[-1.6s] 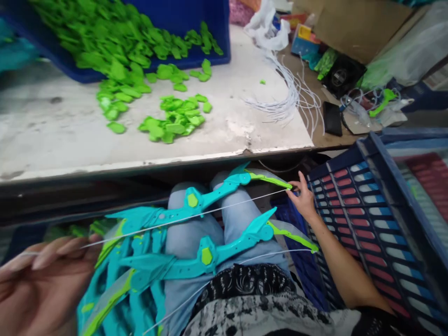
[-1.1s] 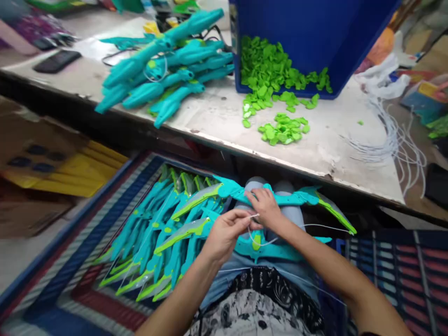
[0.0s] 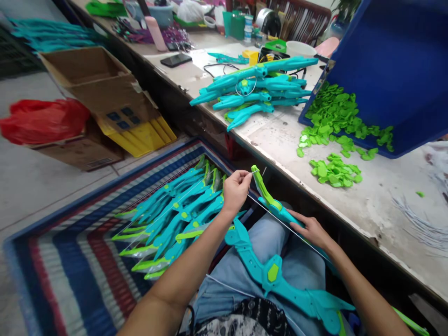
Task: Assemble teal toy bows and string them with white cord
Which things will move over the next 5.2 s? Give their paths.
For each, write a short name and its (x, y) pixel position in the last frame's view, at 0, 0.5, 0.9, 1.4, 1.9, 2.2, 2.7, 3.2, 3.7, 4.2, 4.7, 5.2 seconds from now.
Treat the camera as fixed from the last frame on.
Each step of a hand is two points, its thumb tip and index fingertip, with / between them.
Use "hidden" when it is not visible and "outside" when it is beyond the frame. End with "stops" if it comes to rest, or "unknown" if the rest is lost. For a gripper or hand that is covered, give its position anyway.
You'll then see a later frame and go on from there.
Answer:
teal toy bow with green tips: (315, 243) (315, 246) (304, 238) (306, 244) (310, 247) (303, 243) (306, 248) (312, 252) (311, 244) (306, 245) stops
teal toy bow with green tips: (273, 273) (273, 273) (273, 273) (273, 273) (273, 273) (273, 273) (273, 273) (273, 273) (273, 273) (273, 273) (277, 288) (287, 301)
white cord: (305, 241) (302, 244) (286, 244) (284, 244) (301, 263) (298, 267) (295, 278) (307, 278) (282, 278) (257, 281) (244, 287) (244, 287)
white cord: (234, 288) (234, 288) (234, 288) (234, 288) (234, 288) (234, 288) (234, 288) (234, 288) (234, 288) (234, 288) (249, 302) (265, 302)
left hand: (253, 173)/(251, 177) (257, 175)/(251, 172) (249, 185)/(245, 183) (244, 192)/(243, 191) (240, 179)/(239, 180) (237, 179)/(235, 179) (236, 179)/(233, 182) (242, 187)/(243, 185) (242, 191)/(246, 191) unknown
right hand: (291, 223)/(285, 210) (290, 228)/(283, 214) (258, 188)/(256, 183) (265, 160)/(266, 165) (242, 194)/(241, 196) (242, 186)/(240, 188) (237, 183)/(231, 176) (241, 182)/(238, 185) (246, 188)/(243, 192) (217, 224)/(212, 219) (215, 237)/(213, 223) (224, 235)/(225, 222)

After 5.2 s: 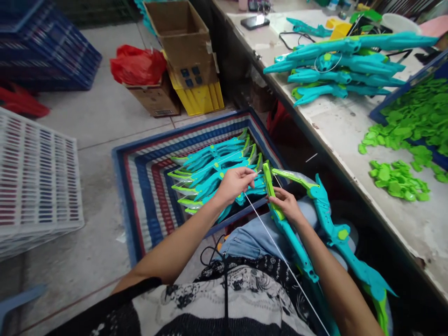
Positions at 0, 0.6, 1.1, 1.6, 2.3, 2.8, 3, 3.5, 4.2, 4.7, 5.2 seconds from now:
teal toy bow with green tips: (342, 235) (342, 235) (342, 235) (342, 235) (342, 235) (342, 235) (342, 235) (342, 235) (340, 233) (330, 239) (318, 234)
teal toy bow with green tips: (308, 271) (308, 270) (304, 274) (306, 272) (301, 255) (305, 266) (304, 262) (306, 273) (304, 268) (317, 256) (304, 242)
white cord: (308, 238) (308, 238) (308, 238) (308, 238) (308, 238) (308, 238) (308, 238) (308, 238) (308, 238) (369, 239) (353, 234)
white cord: (287, 263) (288, 258) (286, 254) (298, 240) (301, 256) (308, 266) (309, 261) (302, 271) (283, 274) (335, 235) (347, 238)
left hand: (261, 175)/(257, 178) (261, 170)/(262, 173) (269, 171)/(265, 167) (267, 170)/(264, 169) (265, 156)/(263, 156) (273, 162)/(268, 163) (271, 159)/(268, 161) (277, 167)/(270, 170) (253, 222)/(257, 221) (304, 239)/(317, 228) (298, 219)/(304, 217)
right hand: (269, 198)/(267, 189) (269, 198)/(267, 189) (270, 184)/(269, 174) (278, 158)/(279, 162) (267, 169)/(263, 173) (272, 162)/(265, 154) (273, 160)/(266, 160) (276, 164)/(271, 169) (325, 228)/(336, 220) (340, 244)/(329, 233) (356, 227)/(348, 223)

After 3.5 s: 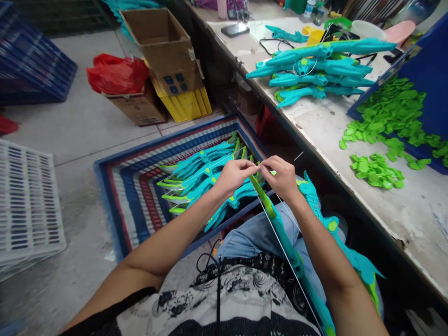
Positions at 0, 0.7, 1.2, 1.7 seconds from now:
teal toy bow with green tips: (332, 225) (330, 225) (322, 233) (310, 228)
teal toy bow with green tips: (297, 265) (298, 262) (309, 249) (297, 238)
white cord: (296, 226) (296, 226) (352, 227) (338, 224)
white cord: (288, 262) (277, 270) (324, 227) (334, 229)
left hand: (263, 167)/(258, 171) (246, 222)/(250, 221) (297, 234)/(308, 223) (290, 216)/(296, 214)
right hand: (262, 164)/(258, 170) (316, 222)/(325, 213) (329, 235)/(320, 226) (342, 218)/(337, 215)

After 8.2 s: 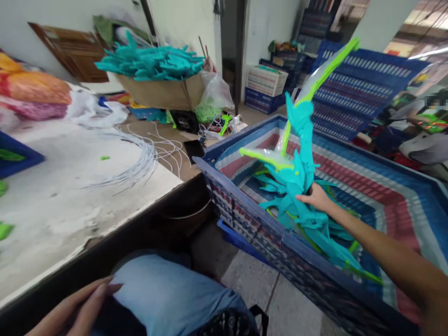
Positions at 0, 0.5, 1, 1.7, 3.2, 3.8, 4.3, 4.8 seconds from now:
teal toy bow with green tips: (301, 201) (339, 52) hidden outside outside hidden hidden outside
teal toy bow with green tips: (308, 187) outside hidden outside outside outside outside outside
teal toy bow with green tips: (311, 219) (320, 122) hidden outside outside outside outside outside

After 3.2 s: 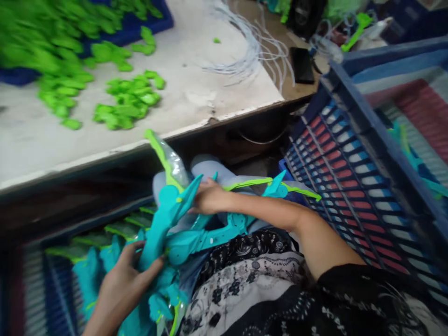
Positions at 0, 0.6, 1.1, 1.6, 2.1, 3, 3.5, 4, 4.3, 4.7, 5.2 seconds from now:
teal toy bow with green tips: (148, 266) outside (8, 318) (126, 231) (179, 191) (173, 187) (173, 187) (180, 179) (185, 178) stops
teal toy bow with green tips: (206, 217) (213, 214) (194, 211) (185, 222) (182, 228) (216, 219) stops
teal toy bow with green tips: (234, 227) (230, 222) (221, 232) (228, 229) (227, 232) (234, 238) (225, 234) stops
small green plastic cap: hidden hidden hidden hidden hidden hidden hidden hidden (160, 101) (186, 103) (189, 110)
left hand: (161, 253)/(146, 247) outside unknown
right hand: (188, 211)/(199, 207) (212, 193)/(223, 188) (194, 239)/(183, 236) (193, 244)/(177, 248) (195, 244)/(180, 242) (218, 219)/(204, 220) (226, 219)/(218, 218) (117, 113)/(111, 101) (152, 103)/(148, 93) (179, 98)/(177, 92) (191, 113)/(187, 111)

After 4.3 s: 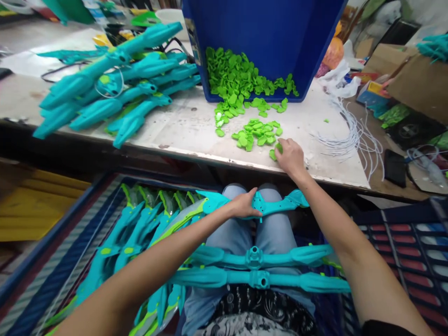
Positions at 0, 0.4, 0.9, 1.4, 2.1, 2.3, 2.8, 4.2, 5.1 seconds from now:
teal toy bow with green tips: (258, 204) (261, 203) (261, 204) (251, 205) (249, 205) (249, 204) (252, 205) (254, 210) (259, 213)
small green plastic cap: (279, 147) (293, 155) (294, 161) (254, 204) (250, 206) (250, 207) hidden hidden hidden
small green plastic cap: (273, 155) (273, 156) (273, 156) (273, 156) (273, 156) (273, 156) (277, 159) (267, 167) (260, 213)
left hand: (261, 215)/(257, 187) (263, 214)/(261, 186) (261, 203)/(264, 199) (258, 188)/(254, 197) (253, 201)/(253, 199) (252, 200)/(252, 192) (251, 212)/(253, 203) (256, 208)/(257, 206) (262, 209)/(258, 208)
right hand: (276, 147)/(275, 140) (292, 151)/(291, 146) (294, 164)/(290, 160) (254, 210)/(251, 208) (247, 210)/(247, 190) (253, 195)/(253, 185) (280, 154)/(274, 154) (266, 170)/(261, 166) (258, 218)/(260, 210)

